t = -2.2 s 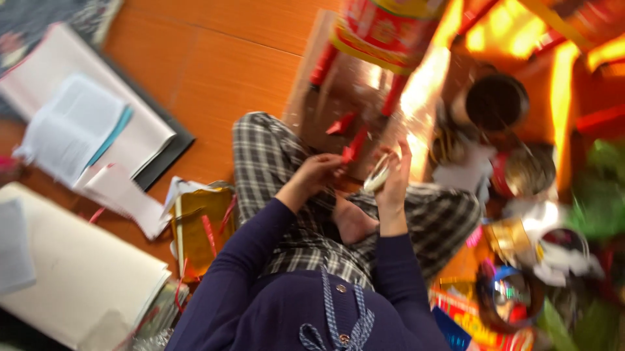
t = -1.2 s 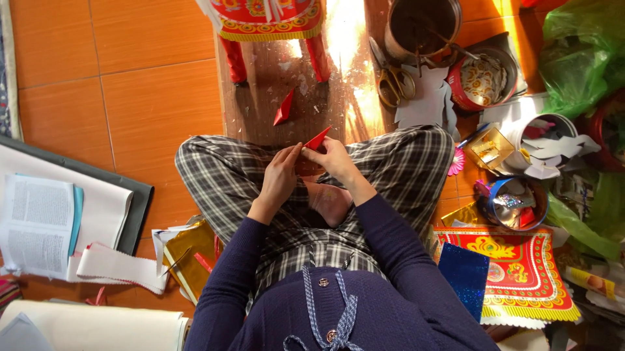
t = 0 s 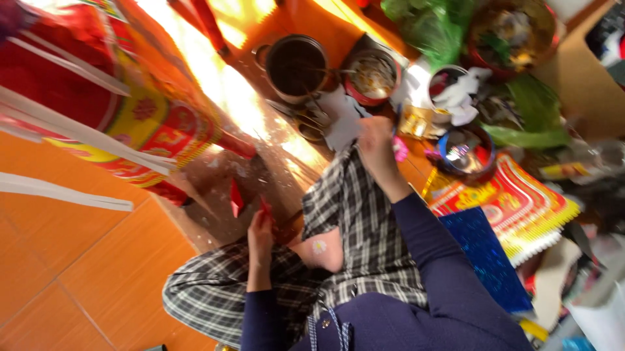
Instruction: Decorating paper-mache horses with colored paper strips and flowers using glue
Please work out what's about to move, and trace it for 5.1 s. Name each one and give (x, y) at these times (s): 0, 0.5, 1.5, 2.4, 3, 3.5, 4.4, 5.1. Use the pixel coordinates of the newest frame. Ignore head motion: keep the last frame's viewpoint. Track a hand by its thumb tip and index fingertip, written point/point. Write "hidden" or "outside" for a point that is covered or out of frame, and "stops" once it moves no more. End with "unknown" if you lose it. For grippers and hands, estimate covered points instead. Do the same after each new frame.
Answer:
red folded paper ear: (265, 208) (276, 210) (300, 245) (287, 220) (290, 222) (289, 223) (262, 222) (283, 230)
small gold foil strip: hidden hidden hidden hidden (429, 126) (382, 152) (281, 209) (284, 216)
left hand: (265, 216)/(268, 210) (274, 216)/(277, 207) (299, 243)/(300, 239) (286, 230)/(292, 228) (290, 232)/(294, 229) (289, 235)/(292, 229) (260, 233)/(262, 220) (282, 236)/(283, 227)
right hand: (363, 134)/(361, 121) (268, 96)/(275, 85) (302, 242)/(298, 243) (425, 135)/(412, 127) (437, 135)/(434, 115) (363, 158)/(367, 151) (281, 218)/(280, 212) (289, 229)/(275, 202)

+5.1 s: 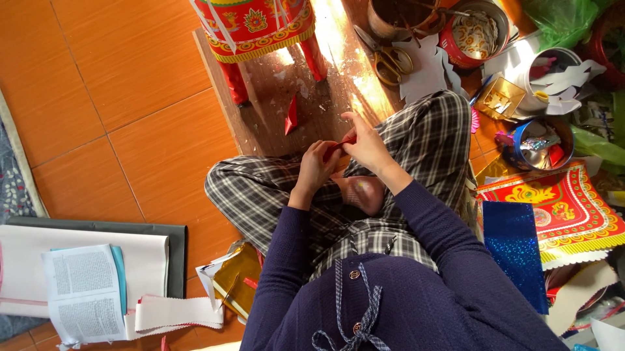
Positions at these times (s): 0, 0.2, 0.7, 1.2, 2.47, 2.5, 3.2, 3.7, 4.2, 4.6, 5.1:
red folded paper ear: (291, 115) (291, 115) (291, 115) (291, 115) (325, 147) (324, 149) (331, 172) (327, 158) (321, 145) (321, 142) (334, 173)
left hand: (336, 152)/(338, 144) (333, 152)/(336, 147) (329, 150)/(333, 146) (323, 136)/(319, 123) (313, 150)/(318, 146) (315, 152)/(321, 148) (333, 175)/(336, 177) (327, 165)/(330, 165) (317, 142)/(324, 148) (317, 147)/(323, 147) (340, 176)/(344, 177)
right hand: (345, 147)/(341, 115) (343, 148)/(339, 117) (342, 143)/(342, 110) (356, 103)/(355, 86) (336, 142)/(326, 132) (335, 148)/(324, 138) (348, 166)/(354, 168) (371, 126)/(373, 130) (366, 34)/(370, 24) (361, 71)/(352, 55) (357, 169)/(359, 172)

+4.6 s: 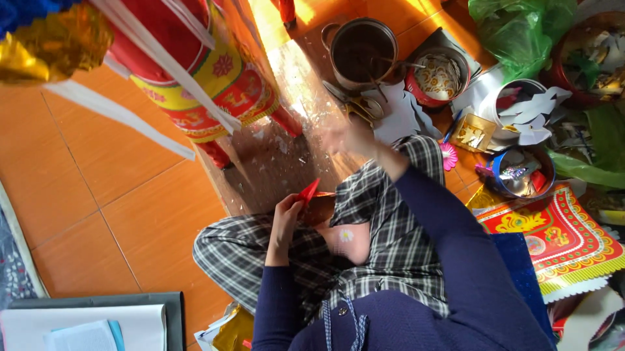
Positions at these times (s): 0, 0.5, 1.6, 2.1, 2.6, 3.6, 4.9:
red folded paper ear: (309, 192) (325, 223) (302, 194) (305, 192) (308, 190) (326, 190) (323, 195)
small gold foil strip: hidden hidden hidden (490, 135) (473, 132) hidden (323, 203)
left hand: (303, 202)/(309, 201) (328, 228)/(331, 229) (307, 203)/(313, 197) (309, 203)/(314, 197) (310, 201)/(315, 196) (321, 204)/(319, 195) (313, 205)/(313, 198)
right hand: (332, 134)/(322, 119) (339, 228)/(342, 229) (465, 159)/(465, 137) (483, 142)/(495, 128) (474, 131)/(479, 133) (315, 200)/(318, 190) (323, 192)/(324, 192)

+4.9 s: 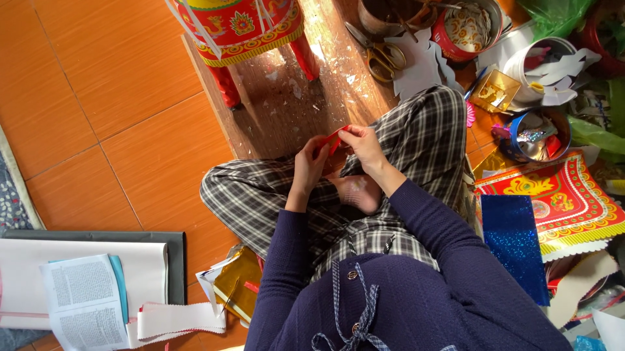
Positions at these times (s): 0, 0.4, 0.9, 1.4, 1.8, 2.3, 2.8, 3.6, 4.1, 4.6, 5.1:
red folded paper ear: hidden hidden hidden (297, 127) (294, 127) (293, 125) (288, 124) (271, 116) (281, 118) (274, 115) (279, 115)
red folded paper ear: (334, 139) (331, 133) (298, 131) (311, 126) (307, 124) (306, 123) (298, 120) (274, 116) (271, 107) (278, 111) (287, 112)
wooden glue stick: hidden hidden hidden hidden (383, 15) (383, 11) (384, 10) (318, 134) (331, 127) (321, 129) (372, 36)
small gold foil strip: (335, 144) (333, 135) (300, 131) (311, 126) (307, 124) (306, 123) hidden hidden hidden hidden hidden
left hand: (325, 145)/(325, 140) (330, 154)/(336, 142) (304, 154)/(313, 136) (315, 147)/(312, 144) (312, 144)/(308, 142) (311, 143)/(308, 141) (310, 136)/(306, 134) (280, 122)/(287, 123) (278, 123)/(284, 126) (279, 128)/(285, 133) (289, 129)/(292, 134)
right hand: (336, 132)/(336, 132) (331, 121)/(333, 125) (319, 135)/(323, 134) (390, 16)/(394, 13) (404, 37)/(396, 28) (390, 47)/(384, 38) (389, 53)/(383, 48) (348, 150)/(336, 139) (352, 144)/(340, 135) (353, 138)/(344, 131) (387, 67)/(383, 57)

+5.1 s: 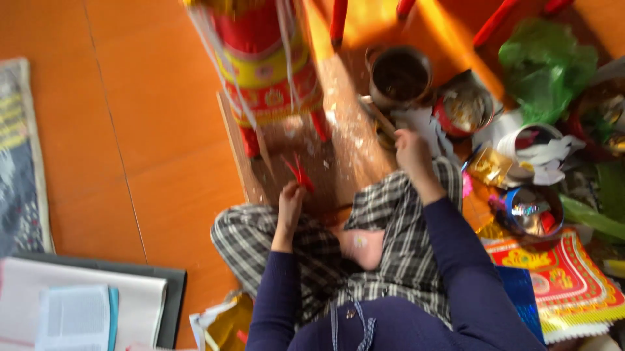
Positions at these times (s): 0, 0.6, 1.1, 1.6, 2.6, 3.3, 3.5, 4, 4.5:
red folded paper ear: (295, 175) (317, 158) (366, 32) (309, 165) (292, 169) (201, 168) (130, 144) (53, 26) outside
red folded paper ear: (303, 174) (307, 163) (189, 151) (305, 160) (296, 169) (205, 164) (130, 136) outside outside
left hand: (303, 189)/(305, 193) (321, 183)/(322, 181) (215, 167)/(203, 144) (316, 191)/(316, 175) (296, 176)/(295, 175) (230, 171)/(221, 159) (196, 147)/(158, 124) (228, 42)/outside outside
right hand: (394, 144)/(391, 136) (322, 180)/(314, 176) (343, 79)/(355, 67) (319, 183)/(318, 180) (463, 162)/(457, 160) (475, 147)/(480, 142) (512, 115)/(510, 107) unknown

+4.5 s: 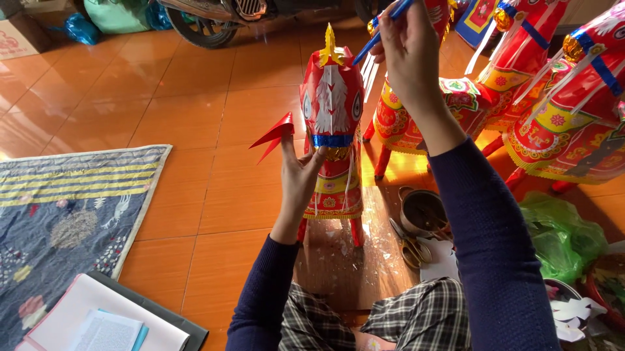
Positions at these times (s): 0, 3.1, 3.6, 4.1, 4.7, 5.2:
red folded paper ear: (273, 142) (280, 141) (238, 153) (336, 74) (366, 35) (365, 38)
red folded paper ear: (272, 133) (275, 135) (240, 148) (300, 70) (291, 36) (301, 40)
blue pen-shaped craft knife: (382, 31) (301, 46) (343, 89) (334, 115) (370, 46) (357, 63)
left hand: (323, 149)/(285, 123) (328, 145)/(286, 133) (290, 157)/(259, 139) (316, 120)/(324, 93) (300, 62)/(301, 21) (309, 62)/(309, 24)
right hand: (387, 16)/(384, 17) (300, 45)/(302, 44) (339, 89)/(338, 97) (350, 106)/(336, 84) (363, 45)/(370, 56) (357, 68)/(361, 74)

